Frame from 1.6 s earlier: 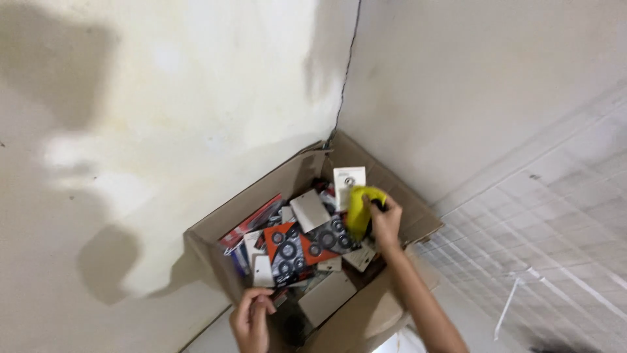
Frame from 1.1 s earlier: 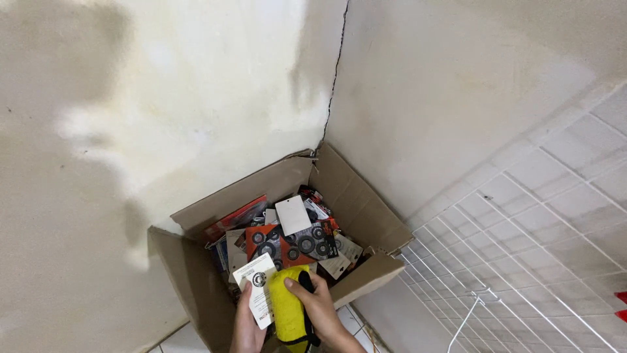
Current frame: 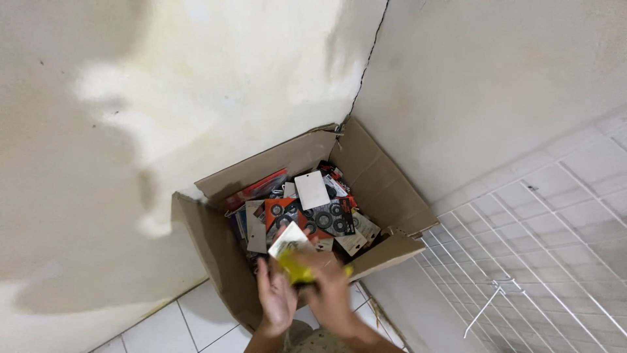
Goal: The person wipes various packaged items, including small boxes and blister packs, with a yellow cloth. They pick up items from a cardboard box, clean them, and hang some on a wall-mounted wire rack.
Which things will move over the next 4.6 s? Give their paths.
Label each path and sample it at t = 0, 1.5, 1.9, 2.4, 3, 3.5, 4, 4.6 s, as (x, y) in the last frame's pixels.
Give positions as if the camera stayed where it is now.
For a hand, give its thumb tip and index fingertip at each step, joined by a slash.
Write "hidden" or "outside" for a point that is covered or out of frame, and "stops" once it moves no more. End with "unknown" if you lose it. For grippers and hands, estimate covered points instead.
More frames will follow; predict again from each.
yellow cloth with black trim: (297, 266) (262, 270) (259, 287) (286, 249) (287, 279) (264, 280) (279, 251) (281, 257)
white and yellow bearing blister pack: (292, 247) (266, 248) (261, 254) (275, 266) (258, 259) (278, 255) (278, 276) (273, 276)
left hand: (256, 258)/(279, 227) (241, 267)/(258, 245) (230, 257)/(250, 229) (248, 258)/(272, 237) (218, 261)/(241, 229) (241, 265)/(268, 250) (246, 267)/(274, 256) (247, 263)/(274, 249)
right hand: (306, 270)/(296, 258) (270, 266)/(263, 250) (264, 278)/(257, 269) (291, 248)/(283, 236) (288, 276)/(277, 267) (275, 263)/(263, 258) (272, 258)/(269, 247) (271, 265)/(272, 253)

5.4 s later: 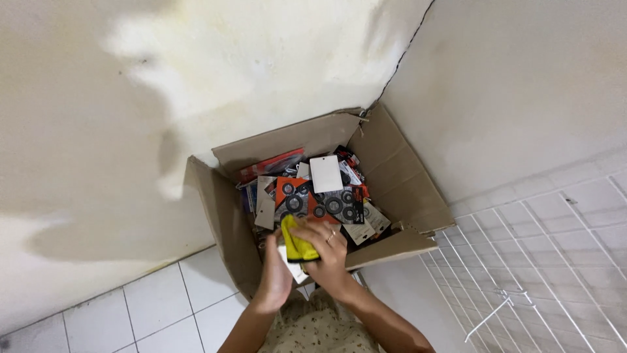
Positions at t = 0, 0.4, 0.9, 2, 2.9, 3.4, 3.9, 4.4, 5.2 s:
yellow cloth with black trim: (298, 241) (291, 280) (338, 242) (323, 251) (291, 260) (308, 231) (295, 227) (297, 228) (280, 221)
white and yellow bearing blister pack: (293, 263) (276, 240) (273, 238) (295, 218) (279, 230) (291, 245) (286, 251) (286, 247) (266, 234)
left hand: (268, 232)/(299, 223) (239, 226)/(271, 210) (236, 225)/(268, 207) (252, 215)/(282, 201) (246, 214)/(273, 190) (269, 224)/(293, 199) (253, 227)/(288, 203) (255, 221)/(288, 213) (248, 204)/(275, 209)
right hand: (296, 241)/(296, 228) (289, 272)/(289, 266) (328, 239)/(335, 223) (315, 245)/(321, 233) (297, 258)/(286, 245) (306, 235)/(312, 213) (294, 239)/(290, 212) (301, 233)/(287, 210) (278, 226)/(272, 197)

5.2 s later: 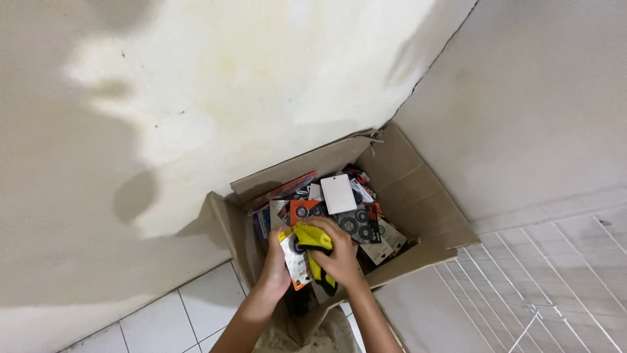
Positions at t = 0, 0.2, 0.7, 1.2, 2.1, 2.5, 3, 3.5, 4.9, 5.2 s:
yellow cloth with black trim: (315, 247) (310, 248) (307, 237) (309, 222) (319, 228) (317, 247) (299, 257) (326, 253) (305, 278) (324, 251)
white and yellow bearing blister pack: (296, 258) (292, 261) (292, 256) (293, 244) (301, 251) (293, 241) (302, 233) (287, 250) (274, 245) (289, 230)
left hand: (277, 229)/(303, 231) (274, 229)/(301, 232) (270, 231)/(295, 228) (266, 230)/(284, 218) (277, 218)/(304, 207) (259, 224)/(290, 202) (267, 239)/(297, 207) (246, 237)/(271, 203) (225, 244)/(254, 205) (260, 222)/(271, 204)
right hand: (314, 253)/(307, 224) (307, 256)/(302, 224) (304, 239)/(297, 217) (306, 227)/(301, 207) (312, 232)/(307, 216) (307, 255)/(308, 233) (294, 262)/(296, 243) (324, 251)/(320, 236) (292, 286)/(300, 257) (317, 252)/(314, 231)

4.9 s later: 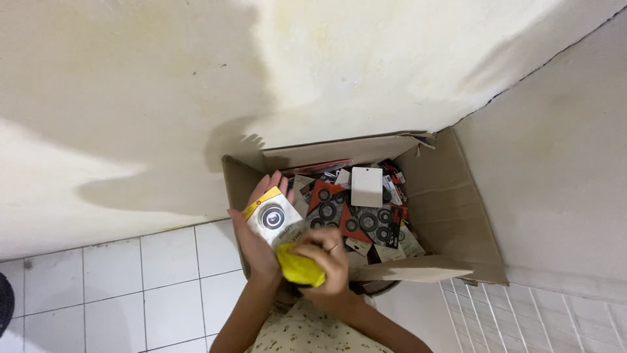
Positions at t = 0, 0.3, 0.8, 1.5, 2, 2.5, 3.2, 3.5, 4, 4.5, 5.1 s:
yellow cloth with black trim: (300, 266) (328, 241) (323, 249) (289, 260) (297, 227) (279, 233) (297, 224) (296, 230) (302, 239) (301, 245) (296, 259)
white and yellow bearing blister pack: (277, 224) (298, 211) (267, 215) (287, 221) (285, 233) (272, 229) (271, 226) (269, 225) (263, 223) (266, 223) (269, 220)
left hand: (227, 210)/(268, 176) (269, 196)/(286, 179) (226, 201)/(275, 172) (250, 211)/(303, 184) (265, 225)/(299, 210) (265, 239)/(267, 222) (239, 207)/(286, 186) (241, 202)/(283, 191) (246, 202)/(268, 201) (246, 203)/(278, 190) (248, 197)/(277, 177)
right hand: (285, 270)/(301, 244) (321, 241)/(323, 218) (310, 249)/(309, 225) (284, 247)/(288, 231) (288, 225)/(291, 207) (267, 234)/(270, 214) (291, 230)/(291, 210) (290, 231)/(296, 212) (285, 242)/(293, 227) (293, 239)/(300, 221) (294, 247)/(294, 234)

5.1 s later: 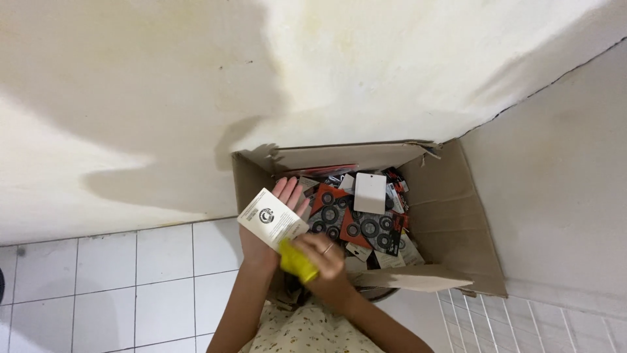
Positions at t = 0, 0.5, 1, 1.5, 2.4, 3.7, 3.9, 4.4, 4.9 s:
yellow cloth with black trim: (297, 262) (295, 266) (307, 222) (314, 245) (312, 239) (306, 264) (326, 233) (318, 220) (298, 250)
white and yellow bearing blister pack: (272, 222) (281, 229) (288, 234) (287, 235) (285, 225) (296, 224) (286, 224) (302, 239) (295, 248)
left hand: (254, 197)/(284, 179) (253, 211)/(293, 192) (284, 212)/(318, 200) (280, 215)/(317, 194) (264, 210)/(293, 191) (248, 216)/(289, 179) (241, 210)/(282, 179) (282, 206)/(315, 202) (272, 208)/(321, 206)
right hand: (296, 250)/(297, 236) (292, 253)/(297, 245) (300, 226)/(300, 216) (299, 238)/(308, 227) (302, 238)/(304, 217) (293, 251)/(302, 242) (321, 234)/(324, 216) (315, 222)/(319, 200) (301, 257)/(292, 230)

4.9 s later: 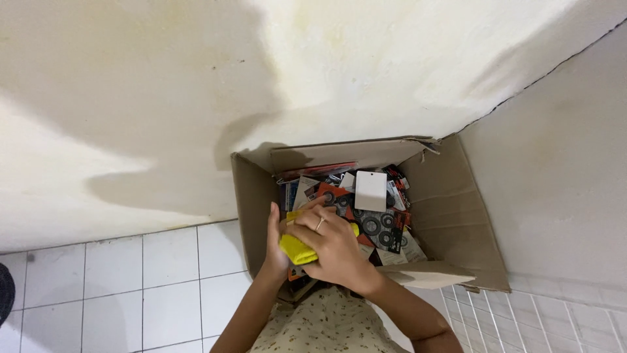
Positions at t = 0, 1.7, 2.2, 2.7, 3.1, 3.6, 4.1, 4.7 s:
yellow cloth with black trim: (299, 247) (358, 218) stops
white and yellow bearing blister pack: (296, 245) (314, 245) outside outside outside outside outside outside
left hand: (271, 205)/(320, 202) (287, 224)/(315, 199) unknown
right hand: (301, 253)/(291, 227) (340, 275)/(335, 272) outside outside outside outside outside outside

